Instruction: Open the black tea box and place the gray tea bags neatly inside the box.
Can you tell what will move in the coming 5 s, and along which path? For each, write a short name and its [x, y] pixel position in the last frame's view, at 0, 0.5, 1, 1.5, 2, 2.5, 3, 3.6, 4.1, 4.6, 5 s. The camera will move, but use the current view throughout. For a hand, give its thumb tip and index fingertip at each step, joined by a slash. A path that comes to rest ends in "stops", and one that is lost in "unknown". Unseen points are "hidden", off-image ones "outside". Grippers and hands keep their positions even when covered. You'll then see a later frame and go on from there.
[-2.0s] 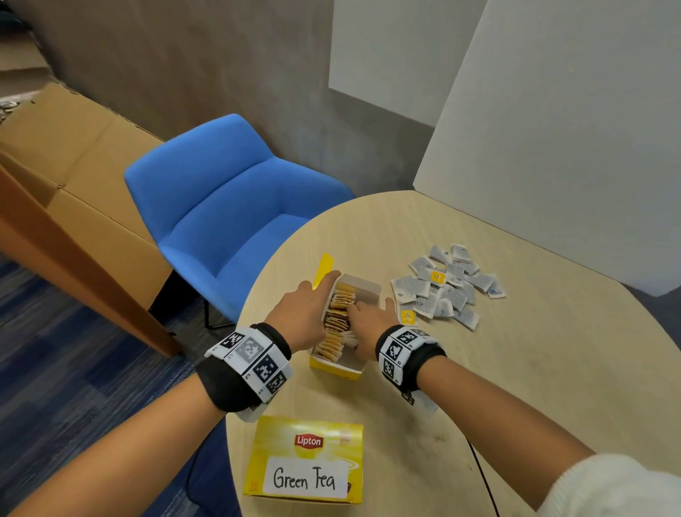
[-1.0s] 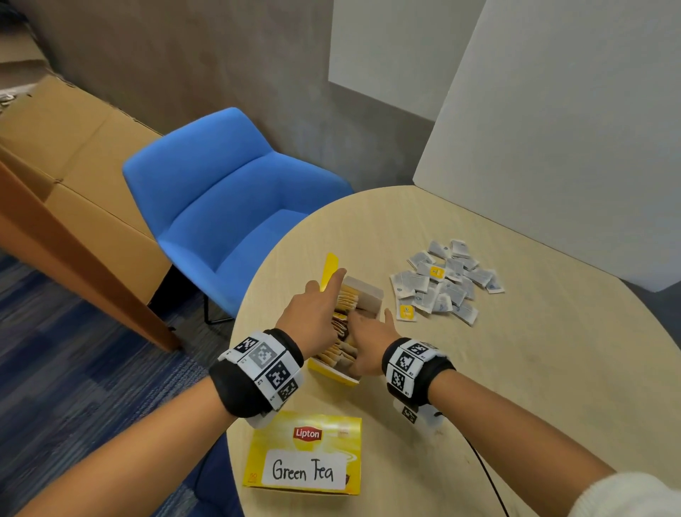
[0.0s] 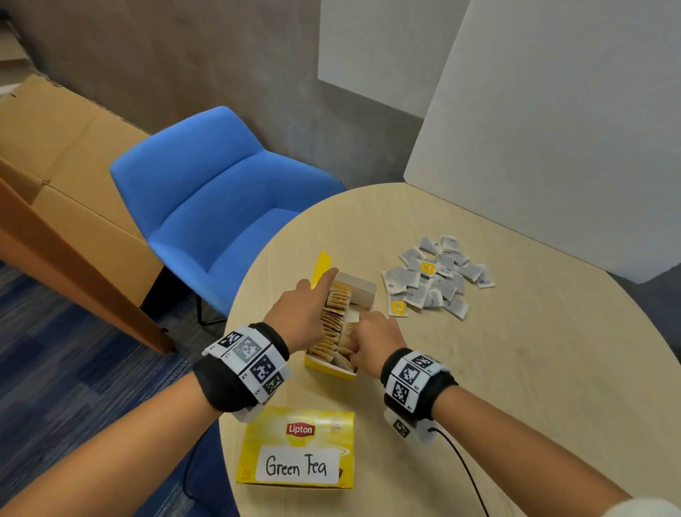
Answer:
stack of gray tea bags: hidden hidden hidden hidden hidden hidden hidden hidden [431, 264] [416, 276] [423, 280]
left hand: [327, 316]/[337, 265] [326, 317]/[338, 265] [327, 319]/[339, 266] [328, 317]/[337, 263] [332, 319]/[351, 268] [353, 290]/[368, 233] [437, 280]/[437, 268] [422, 286]/[421, 273] [444, 272]/[442, 263] [408, 270]/[418, 266] [428, 264]/[434, 268]
right hand: [352, 345]/[352, 346] [334, 354]/[342, 354] [353, 319]/[347, 315] [357, 337]/[360, 339] [357, 347]/[354, 342] [452, 291]/[443, 286] [449, 293]/[452, 284] [447, 284]/[452, 285] [447, 268]/[443, 250] [442, 295]/[448, 294] [455, 282]/[455, 272]

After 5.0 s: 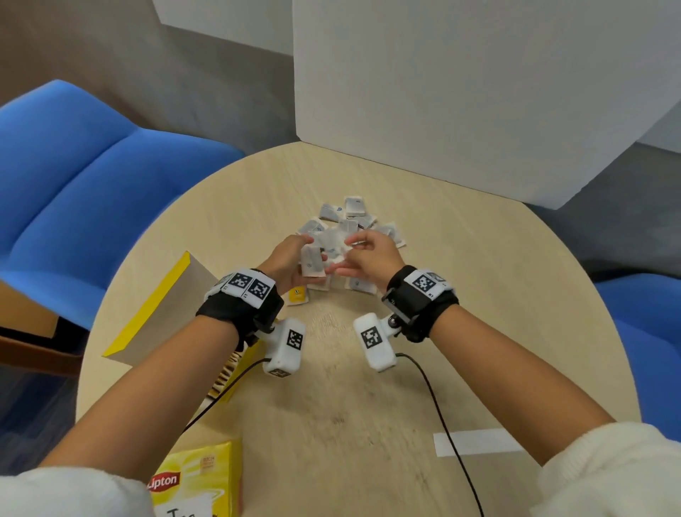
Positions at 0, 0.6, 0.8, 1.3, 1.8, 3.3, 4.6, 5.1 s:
stack of gray tea bags: [312, 260] [285, 255] [288, 258] [323, 278] [319, 272] [309, 277] [301, 266] [316, 267]
gray tea bag with yellow tag: [327, 240] [327, 240] [327, 240] [327, 240] [327, 240] [327, 240] hidden [324, 263]
left hand: [314, 241]/[322, 244] [285, 253]/[283, 228] [288, 251]/[287, 230] [328, 247]/[339, 246] [316, 280]/[327, 254] [310, 275]/[323, 258] [301, 264]/[299, 243] [312, 248]/[324, 252]
right hand: [347, 256]/[345, 245] [310, 277]/[335, 277] [327, 271]/[334, 274] [325, 268]/[326, 251] [323, 264]/[328, 255] [357, 290]/[365, 279] [329, 237]/[330, 238] [333, 266]/[335, 256]

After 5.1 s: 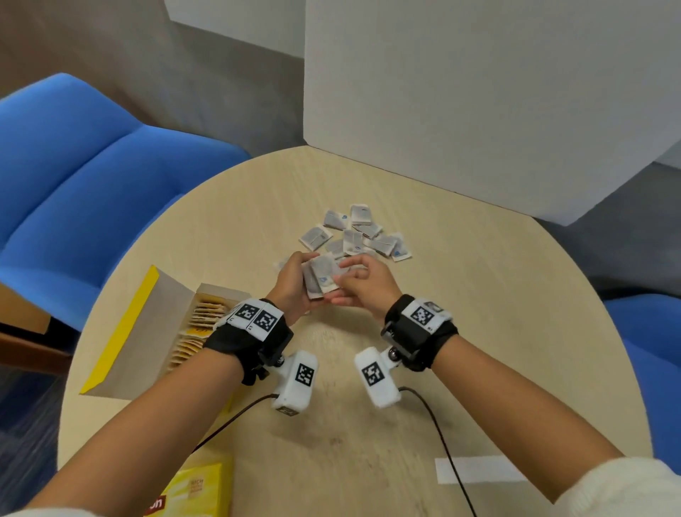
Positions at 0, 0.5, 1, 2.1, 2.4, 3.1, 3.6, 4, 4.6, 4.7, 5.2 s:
stack of gray tea bags: [318, 277] [302, 272] [306, 276] [315, 273] [310, 271] [321, 258] [333, 272] [329, 269] [254, 266] [244, 290] [222, 330]
left hand: [315, 258]/[328, 262] [296, 265]/[304, 253] [303, 265]/[304, 257] [319, 250]/[320, 254] [311, 247]/[307, 248] [325, 245]/[318, 236] [330, 250]/[332, 246] [312, 252]/[324, 253] [228, 220]/[225, 206] [208, 251]/[206, 234] [143, 326]/[179, 296]
right hand: [336, 278]/[339, 267] [351, 269]/[350, 259] [337, 270]/[350, 259] [319, 268]/[316, 259] [310, 269]/[319, 242] [316, 281]/[320, 249] [321, 284]/[321, 262] [317, 281]/[323, 255] [239, 280]/[247, 259] [230, 306]/[236, 281] [217, 333]/[221, 309]

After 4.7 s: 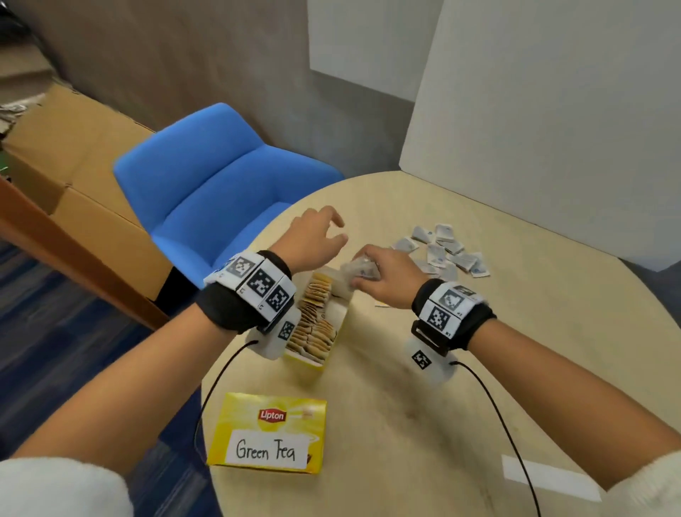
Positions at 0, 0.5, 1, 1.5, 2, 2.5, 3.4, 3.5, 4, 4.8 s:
stack of gray tea bags: [360, 271] [331, 302] [332, 316] [331, 322] [330, 325] [332, 328] [338, 325] stops
left hand: [345, 234]/[341, 223] [285, 284]/[309, 268] [284, 281]/[296, 265] [289, 283]/[297, 265] [295, 289]/[302, 268] [294, 292]/[301, 273] [294, 293]/[300, 274] stops
right hand: [350, 279]/[354, 263] [330, 302]/[333, 286] [332, 310]/[336, 305] [327, 328]/[334, 324] [324, 338]/[336, 333] [320, 331]/[337, 326] [348, 293]/[336, 293] [340, 297]/[333, 295] [324, 324]/[335, 333] [317, 327]/[326, 338]

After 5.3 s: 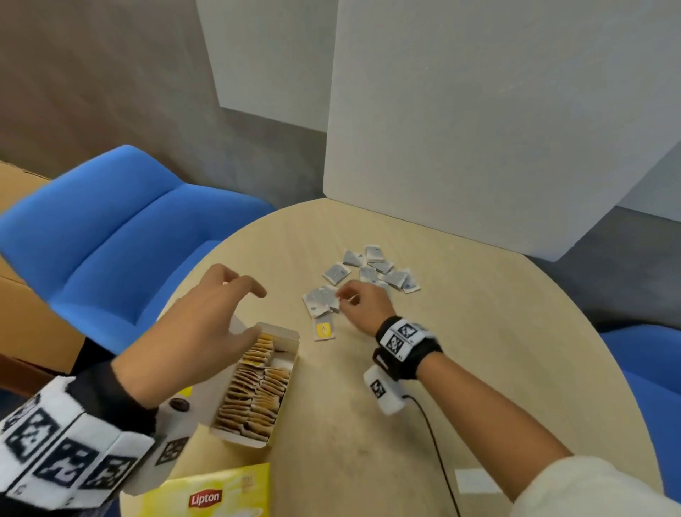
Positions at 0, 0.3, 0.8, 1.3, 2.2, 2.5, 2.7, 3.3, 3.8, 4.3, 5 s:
stack of gray tea bags: hidden hidden [334, 299] [344, 286] [326, 294] [337, 296] [342, 302] [323, 298] [340, 310] [317, 297] [326, 298]
gray tea bag: hidden hidden [371, 269] [371, 269] [363, 274] [360, 291] [344, 298] hidden hidden hidden hidden
gray tea bag: hidden hidden hidden hidden [360, 300] [360, 300] [360, 300] [359, 299] [343, 307] hidden hidden
left hand: [265, 327]/[273, 291] [338, 283]/[340, 265] [333, 314]/[327, 292] [346, 289]/[334, 274] [323, 297]/[332, 286] [336, 277]/[346, 283] [343, 271]/[360, 292] [323, 298]/[328, 285] [343, 272]/[355, 284] [315, 291]/[319, 285] [328, 283]/[331, 281]
right hand: [341, 300]/[335, 296] [342, 292]/[342, 285] [343, 301]/[341, 295] [359, 290]/[356, 287] [358, 274]/[368, 273] [367, 287]/[354, 274] [349, 295]/[349, 282] [356, 304]/[365, 287] [347, 298]/[344, 294] [332, 300]/[338, 288] [347, 288]/[351, 286]

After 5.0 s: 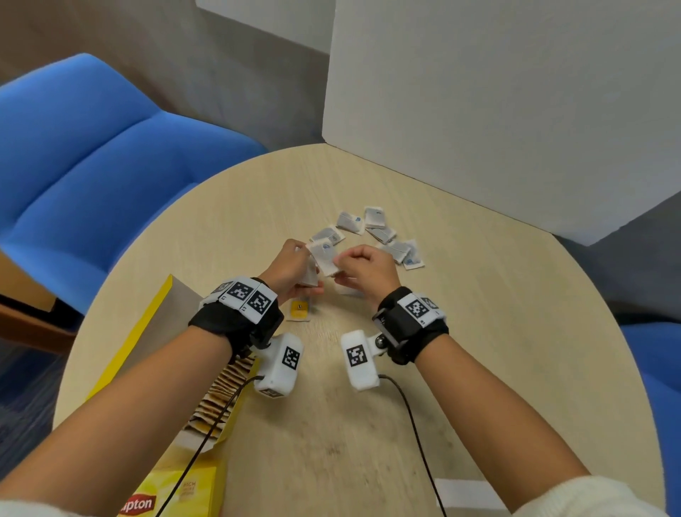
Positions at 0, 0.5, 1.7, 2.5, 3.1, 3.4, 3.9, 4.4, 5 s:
stack of gray tea bags: [308, 271] [310, 267] [322, 265] [307, 265] [316, 273] [324, 271] [314, 261] [332, 269] [352, 275]
gray tea bag: [349, 290] [349, 290] hidden [348, 287] [335, 261] hidden hidden hidden hidden
gray tea bag: [397, 250] [397, 250] [397, 250] [397, 250] [397, 250] [397, 250] [393, 247] [383, 263] hidden
left hand: [311, 252]/[316, 249] [309, 258]/[314, 247] [332, 251]/[332, 244] [319, 254]/[312, 237] [320, 243]/[328, 253] [333, 238]/[340, 253] [333, 259]/[328, 245] [348, 244]/[344, 253] [368, 262]/[368, 253]
right hand: [334, 261]/[339, 259] [362, 269]/[361, 257] [326, 266]/[330, 268] [356, 279]/[368, 263] [346, 267]/[349, 266] [327, 267]/[332, 270] [383, 249]/[404, 246] [389, 260]/[397, 250] [406, 253]/[406, 248]

